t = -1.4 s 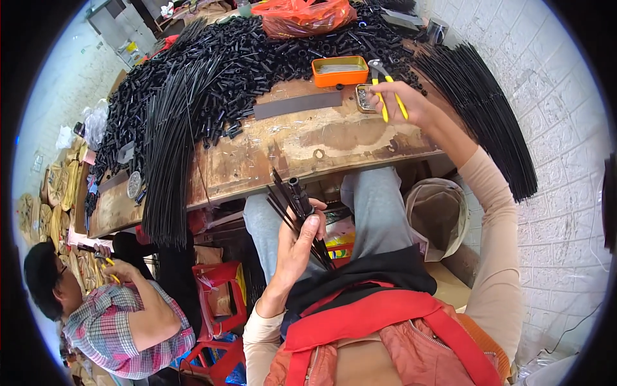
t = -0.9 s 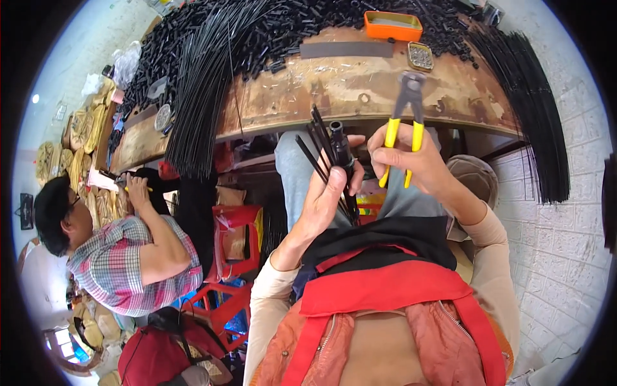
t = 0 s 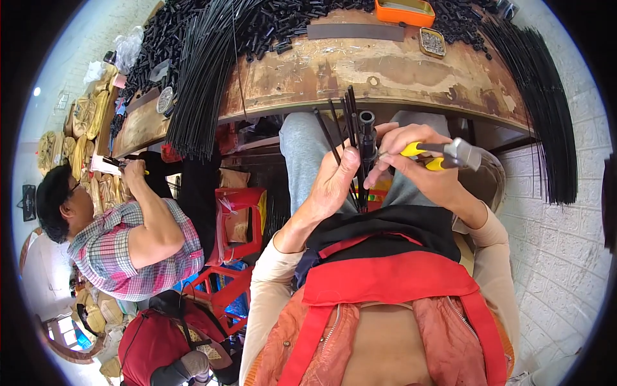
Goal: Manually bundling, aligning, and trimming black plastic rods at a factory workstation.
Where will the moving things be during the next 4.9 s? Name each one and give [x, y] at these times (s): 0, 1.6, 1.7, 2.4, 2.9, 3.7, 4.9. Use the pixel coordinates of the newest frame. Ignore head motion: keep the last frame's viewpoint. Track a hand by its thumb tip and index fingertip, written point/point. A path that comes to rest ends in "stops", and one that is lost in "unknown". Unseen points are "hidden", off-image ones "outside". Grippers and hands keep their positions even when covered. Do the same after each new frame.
yellow-handled pliers: [439, 154] [419, 157] [417, 148] [446, 76] stops
black rod bundle with plastic hub: [359, 159] [359, 153] [358, 146] [393, 144] [391, 161] [392, 163] [400, 170]
left hand: [352, 150]/[383, 124] [348, 127]/[383, 143] [345, 121]/[379, 135] [268, 115]/[303, 105] [365, 155]/[379, 156] [395, 147]/[386, 139] [399, 167]/[400, 158]
right hand: [391, 157]/[397, 150] [424, 170]/[427, 159] [419, 163]/[421, 152] [471, 185]/[477, 160] [416, 178]/[415, 148] [400, 151]/[410, 139] [419, 166]/[432, 148]

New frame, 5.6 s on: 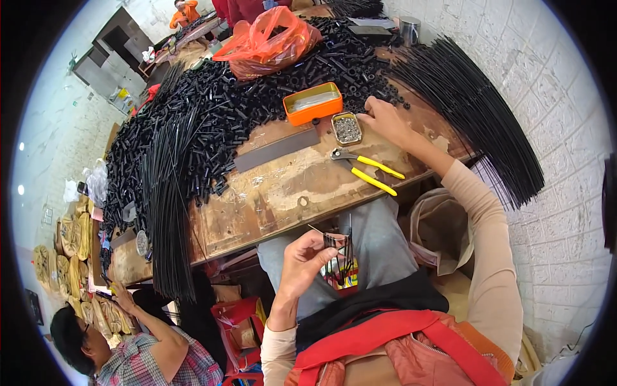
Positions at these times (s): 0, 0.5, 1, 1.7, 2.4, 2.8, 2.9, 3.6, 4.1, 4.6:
black rod bundle with plastic hub: [338, 257] [358, 265] [357, 283] [355, 280] [353, 281] [352, 285] [355, 286] [360, 291] [317, 278] [301, 271]
small black plastic cap: hidden [363, 194] [370, 237] [368, 239] [367, 242] [368, 244] [370, 242] [370, 261] [282, 256] [266, 245]
left hand: [335, 250]/[329, 249] [365, 251]/[370, 222] [366, 265]/[370, 238] [364, 263]/[368, 238] [362, 260]/[365, 239] [362, 261]/[360, 246] [366, 261]/[365, 247] [362, 267]/[369, 258] [307, 267]/[271, 246] [277, 260]/[271, 238]
right hand: [361, 117]/[370, 112] [375, 192]/[363, 185] [382, 236]/[373, 228] [381, 239]/[374, 229] [380, 241]/[373, 234] [374, 251]/[373, 242] [376, 252]/[377, 242] [380, 272]/[381, 260] [324, 267]/[313, 254] [305, 270]/[305, 267]

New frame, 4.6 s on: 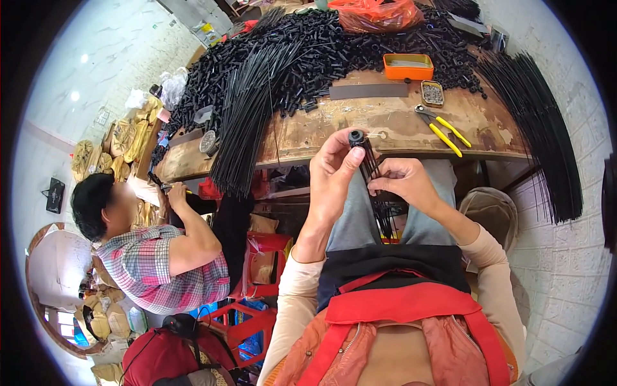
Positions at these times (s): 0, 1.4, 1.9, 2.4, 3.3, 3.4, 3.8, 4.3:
yellow-handled pliers: [442, 129] [440, 114] [422, 156] [428, 216] [426, 207] [427, 217] [415, 209] [412, 201]
black rod bundle with plastic hub: [373, 179] [388, 170] [384, 189] [374, 229] [377, 212] [378, 213] [371, 214] [374, 210]
small black plastic cap: [357, 137] [373, 148] [377, 163] [373, 221] [375, 198] [377, 200] [369, 195] [372, 191]
left hand: [364, 150]/[362, 135] [396, 156]/[392, 142] [395, 168]/[395, 147] [391, 242]/[400, 206] [390, 208]/[399, 188] [390, 214]/[401, 193] [385, 210]/[396, 190] [386, 198]/[387, 187]
right hand: [373, 185]/[373, 184] [444, 136]/[451, 124] [427, 178]/[410, 149] [428, 249]/[422, 221] [436, 241]/[432, 214] [436, 258]/[429, 238] [428, 236]/[424, 210] [422, 220]/[420, 218]

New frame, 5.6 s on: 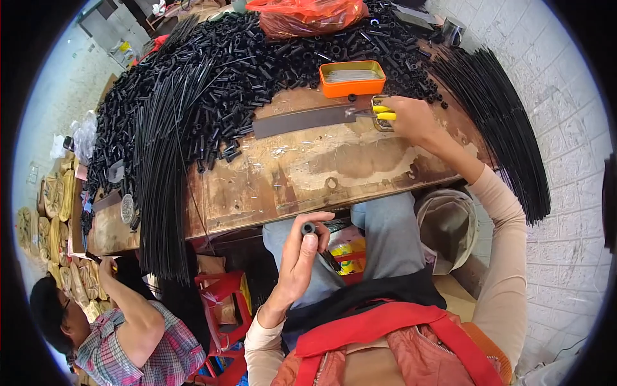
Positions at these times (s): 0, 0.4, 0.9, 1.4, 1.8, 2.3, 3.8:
yellow-handled pliers: [376, 113] [409, 88] [408, 198] [425, 249] [426, 254] [417, 255] [409, 270]
black rod bundle with plastic hub: [326, 253] [332, 275] [347, 304] [364, 316] [364, 313] [352, 310] [362, 306]
small black plastic cap: [308, 229] [317, 246] [340, 268] [363, 283] [366, 280] [357, 274] [363, 271]
left hand: [315, 235]/[328, 218] [322, 253]/[332, 227] [347, 282]/[357, 240] [364, 300]/[382, 257] [369, 296]/[383, 260] [363, 288]/[374, 246] [368, 292]/[372, 268]
right hand: [390, 116]/[385, 108] [393, 98]/[391, 101] [384, 248]/[377, 240] [392, 282]/[394, 274] [391, 286]/[395, 278] [382, 280]/[385, 275] [422, 300]/[408, 282]

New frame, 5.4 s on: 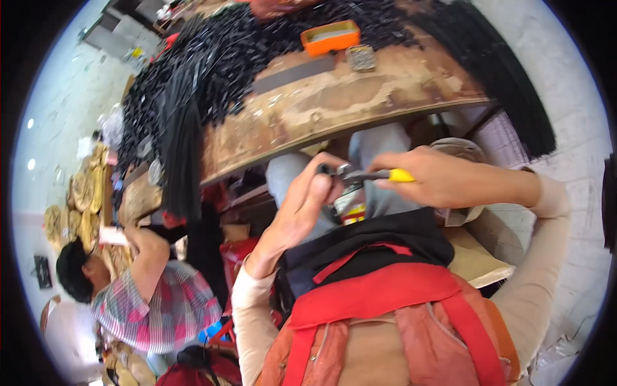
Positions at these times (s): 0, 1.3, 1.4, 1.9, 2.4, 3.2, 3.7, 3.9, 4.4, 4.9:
yellow-handled pliers: [381, 176] [407, 69] [410, 77] [419, 80] stops
bunch of loose black rods: hidden hidden hidden hidden [504, 57] [512, 38] [506, 23] [490, 8] outside [246, 100]
left hand: [326, 176]/[345, 176] [234, 205]/[235, 201] [269, 216]/[269, 214] [278, 219]/[275, 208] [341, 210]/[346, 195] [347, 216]/[350, 202] [343, 217]/[346, 203] [342, 218]/[344, 204] [360, 161]/[372, 153] [257, 133]/[274, 124]
right hand: [384, 186]/[377, 174] [426, 75]/[427, 65] [414, 89]/[413, 84] [484, 59]/[484, 52] [502, 55]/[506, 52] [507, 35]/[511, 37] [494, 17]/[503, 22] [483, 4]/[494, 15] outside outside/[267, 21]

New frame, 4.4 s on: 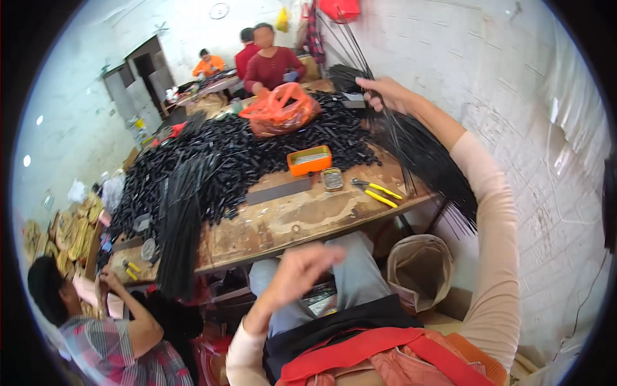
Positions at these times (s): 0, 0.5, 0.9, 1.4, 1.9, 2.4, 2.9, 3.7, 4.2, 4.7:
bunch of loose black rods: [374, 98] [251, 209] [272, 231] [287, 217] [285, 221] [286, 232] [289, 223] [289, 235] [281, 214] [286, 204]
left hand: [329, 258]/[338, 252] [257, 234]/[269, 230] [269, 250]/[286, 248] [287, 251]/[297, 244] [283, 213]/[301, 207] [282, 234]/[298, 229] [282, 227]/[305, 225] [271, 192]/[296, 194] [272, 236]/[285, 234] [279, 202]/[301, 203]
right hand: [357, 81]/[367, 88] [264, 132]/[267, 148] [267, 146]/[258, 159] [281, 135]/[271, 139] [260, 112]/[245, 127] [265, 157]/[249, 160] [277, 180]/[259, 183] [291, 264]/[283, 263] [280, 226]/[273, 227] [273, 159]/[259, 167]

